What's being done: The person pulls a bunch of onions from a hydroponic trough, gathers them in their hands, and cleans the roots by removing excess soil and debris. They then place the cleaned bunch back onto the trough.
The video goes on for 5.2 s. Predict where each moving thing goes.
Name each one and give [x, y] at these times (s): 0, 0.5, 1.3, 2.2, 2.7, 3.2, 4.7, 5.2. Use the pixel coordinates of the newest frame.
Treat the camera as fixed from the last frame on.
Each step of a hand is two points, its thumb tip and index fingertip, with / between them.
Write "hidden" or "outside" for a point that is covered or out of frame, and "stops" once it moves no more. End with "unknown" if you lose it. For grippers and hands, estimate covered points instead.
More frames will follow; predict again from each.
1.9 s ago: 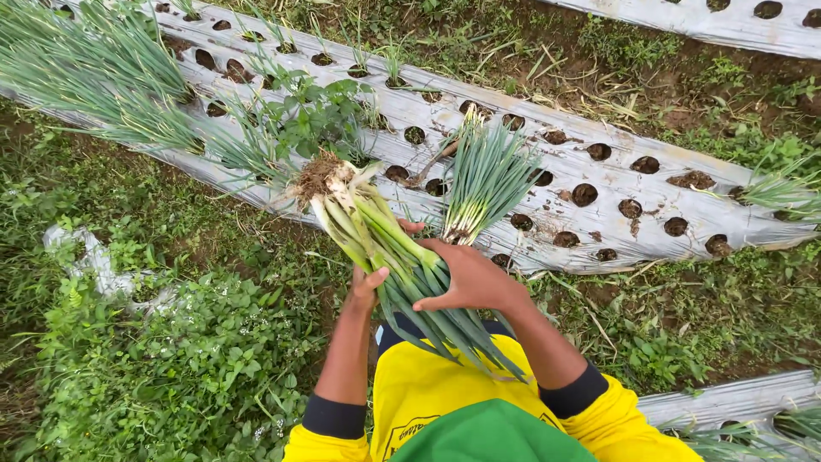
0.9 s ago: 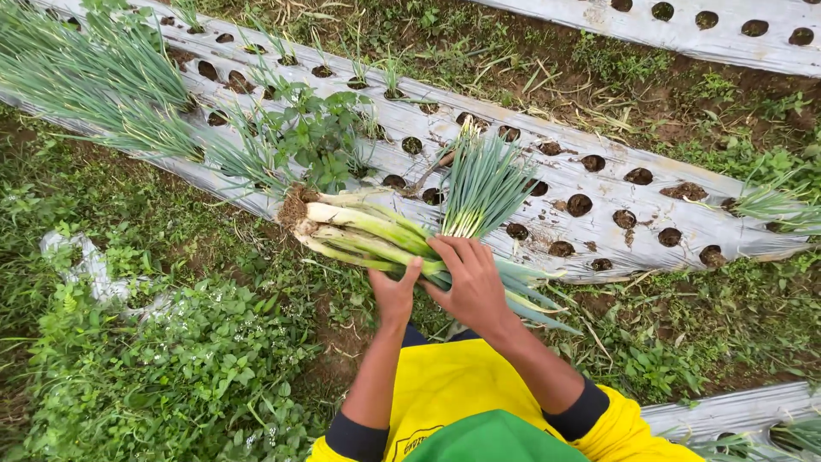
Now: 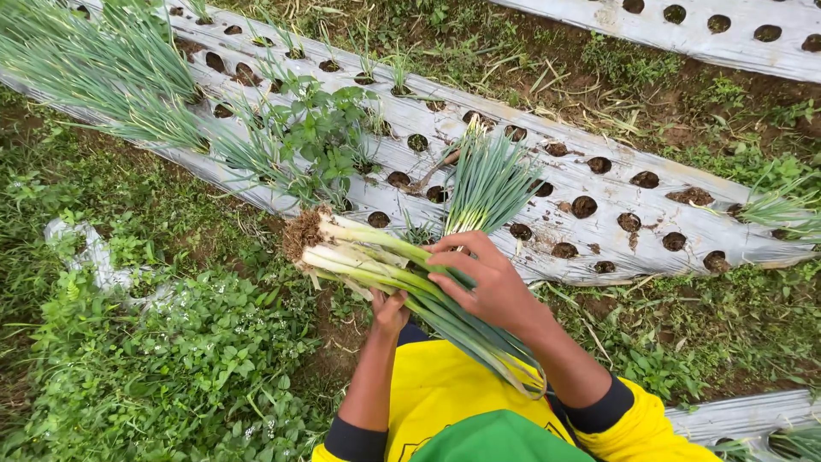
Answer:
bunch of green onions: [413, 276] [420, 288] [432, 286] [446, 289] [452, 277] [456, 269] [444, 261] [443, 254]
left hand: [414, 286]/[381, 250] [420, 304]/[402, 269] [428, 290]/[385, 281] [433, 301]/[402, 269] [447, 289]/[415, 269] [435, 288]/[420, 264] [444, 277]/[422, 257] [442, 276]/[420, 256]
right hand: [431, 274]/[422, 262] [411, 271]/[410, 272] [433, 231]/[437, 223] [401, 209]/[395, 217] [421, 153]/[413, 157] [454, 132]/[448, 134] [433, 242]/[434, 240] [427, 221]/[425, 220]

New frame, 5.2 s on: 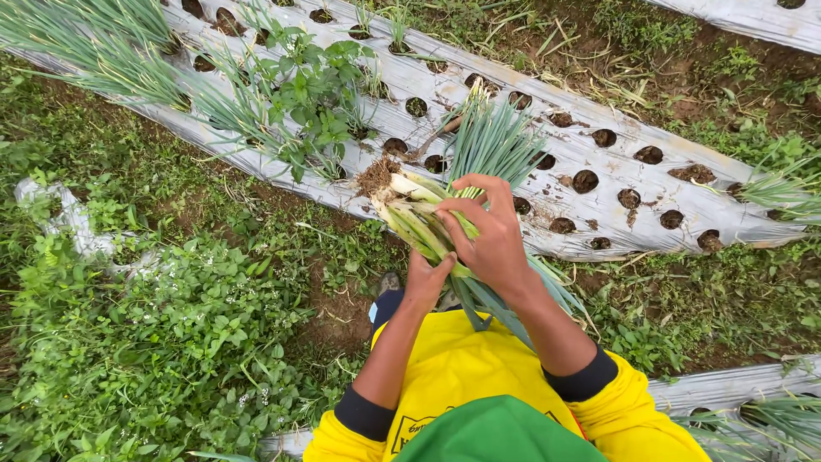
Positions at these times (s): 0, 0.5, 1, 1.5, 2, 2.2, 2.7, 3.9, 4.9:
bunch of green onions: [452, 241] [458, 248] [463, 239] [461, 235] [469, 240] [468, 242] [471, 246] [493, 260] [499, 262]
left hand: [446, 261]/[422, 239] [440, 265]/[426, 245] [432, 259]/[429, 234] [438, 260]/[430, 260] [447, 262]/[436, 230] [448, 263]/[434, 232] [452, 271]/[436, 243] [464, 284]/[457, 257] [478, 284]/[472, 260]
right hand: [442, 210]/[439, 210] [474, 213]/[480, 192] [455, 267]/[455, 251] [465, 245]/[462, 226] [468, 250]/[467, 244] [473, 252]/[472, 249] [484, 257]/[483, 255] [500, 256]/[500, 249] [506, 260]/[503, 258]

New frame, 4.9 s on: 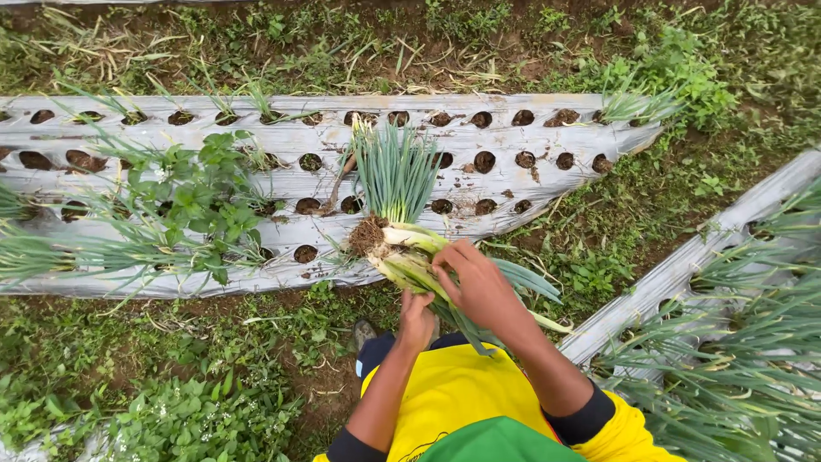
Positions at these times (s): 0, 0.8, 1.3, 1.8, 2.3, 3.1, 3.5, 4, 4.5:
bunch of green onions: [439, 269] [458, 276] [460, 274] [457, 275] [454, 271] [427, 275] [343, 276] [315, 298] [308, 291]
left hand: [434, 295]/[420, 275] [440, 296]/[440, 267] [441, 295]/[445, 261] [438, 291]/[446, 259] [431, 283]/[434, 252] [419, 285]/[419, 256] [356, 295]/[344, 266] [326, 305]/[299, 309] [310, 296]/[295, 277]
right hand: [438, 271]/[435, 269] [458, 280]/[459, 280] [458, 282]/[463, 285] [454, 289]/[462, 291] [451, 279]/[454, 284] [411, 278]/[409, 275] [315, 299]/[319, 296] [265, 339]/[262, 340] [402, 259]/[392, 261]

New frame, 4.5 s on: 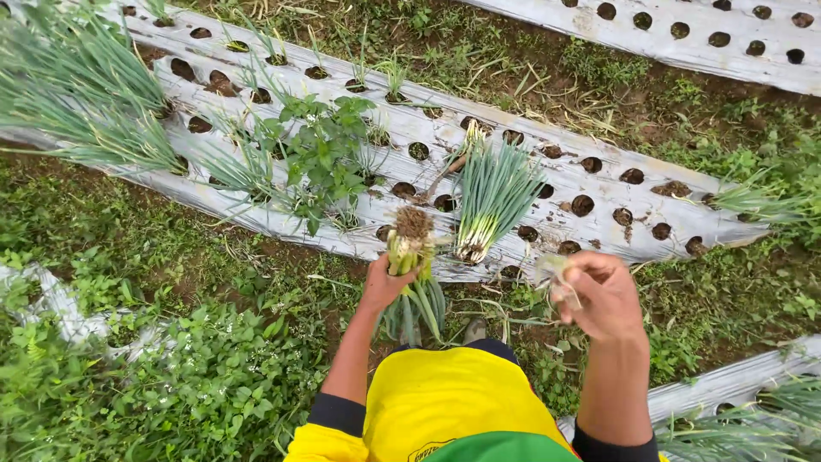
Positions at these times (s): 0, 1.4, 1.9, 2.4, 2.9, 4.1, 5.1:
bunch of green onions: [413, 269] [477, 287] [478, 284] [473, 284] [473, 283] [477, 293] [477, 288]
left hand: [415, 274]/[404, 252] [462, 292]/[453, 267] [467, 300]/[454, 279] [463, 302]/[443, 275] [458, 309]/[438, 280] [455, 308]/[454, 278] [467, 316]/[481, 322]
right hand: [573, 275]/[562, 274] [489, 300]/[487, 295] [486, 296]/[488, 299] [482, 300]/[485, 296] [481, 296]/[481, 295] [542, 302]/[551, 280] [513, 287]/[481, 289]

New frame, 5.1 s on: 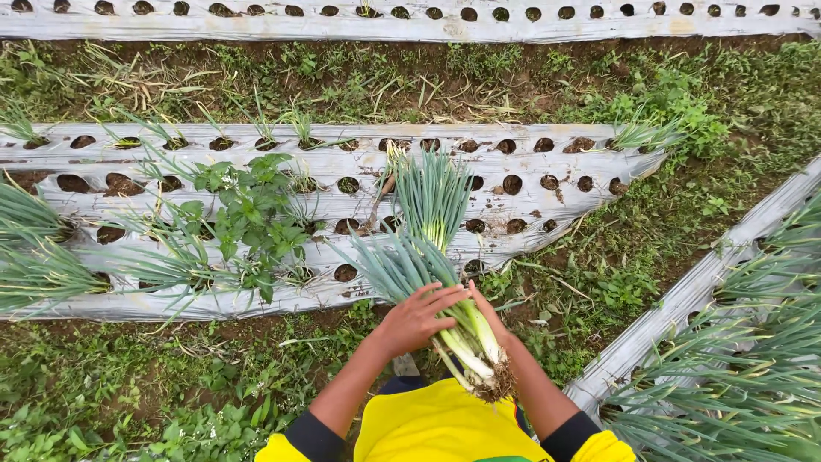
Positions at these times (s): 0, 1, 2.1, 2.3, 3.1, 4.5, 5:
bunch of green onions: [436, 295] [412, 259] [391, 278] [390, 273] [399, 278] [408, 270] [396, 274]
single onion leaf with withered tip: hidden hidden hidden hidden [451, 238] [521, 298] [524, 348]
left hand: [436, 324]/[450, 326] [441, 290]/[421, 275] [405, 302]/[424, 292] [392, 301]/[416, 292] [405, 305]/[427, 291] [409, 290]/[423, 284] [387, 282]/[414, 275]
right hand: [466, 281]/[440, 295] [419, 326]/[429, 283] [419, 297]/[421, 274] [437, 295]/[437, 310] [442, 283]/[435, 271] [443, 297]/[454, 290] [452, 321]/[451, 314]

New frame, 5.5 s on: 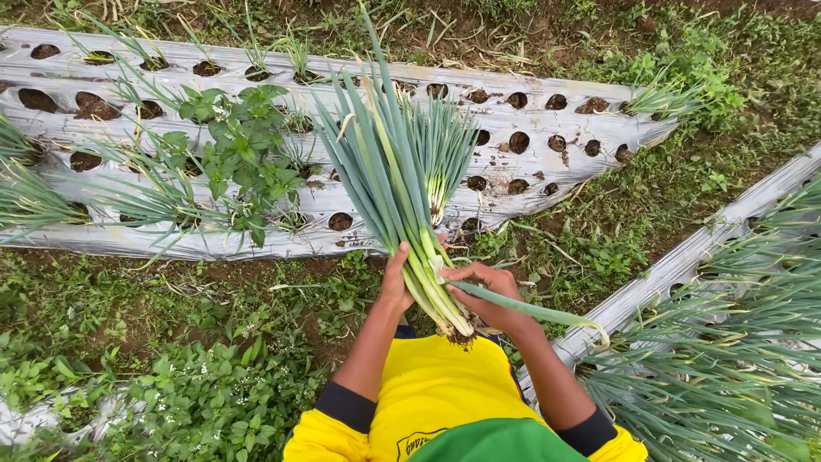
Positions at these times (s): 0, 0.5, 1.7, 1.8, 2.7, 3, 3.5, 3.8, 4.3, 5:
bunch of green onions: [405, 225] [402, 222] [321, 219] [326, 218] [223, 237] [262, 228] [318, 223] [337, 228] [358, 262] [398, 294]
single onion leaf with withered tip: [523, 307] [492, 328] [569, 259] [575, 241] [660, 208] hidden hidden hidden hidden hidden
left hand: [405, 240]/[426, 230] [426, 254]/[402, 237] [368, 235]/[342, 225] [374, 236]/[347, 226] [284, 251]/[257, 237] [328, 247]/[297, 231] [366, 271]/[325, 246] [347, 292]/[312, 264] [343, 334]/[316, 285] [377, 333]/[365, 293]
right hand: [450, 290]/[448, 278] [444, 297]/[436, 285] [522, 262]/[511, 262] [525, 260]/[510, 260] [619, 238]/[600, 235] [466, 262]/[469, 249] [383, 261]/[384, 256] [393, 231]/[391, 211] [413, 235]/[401, 234] [448, 247]/[445, 238]

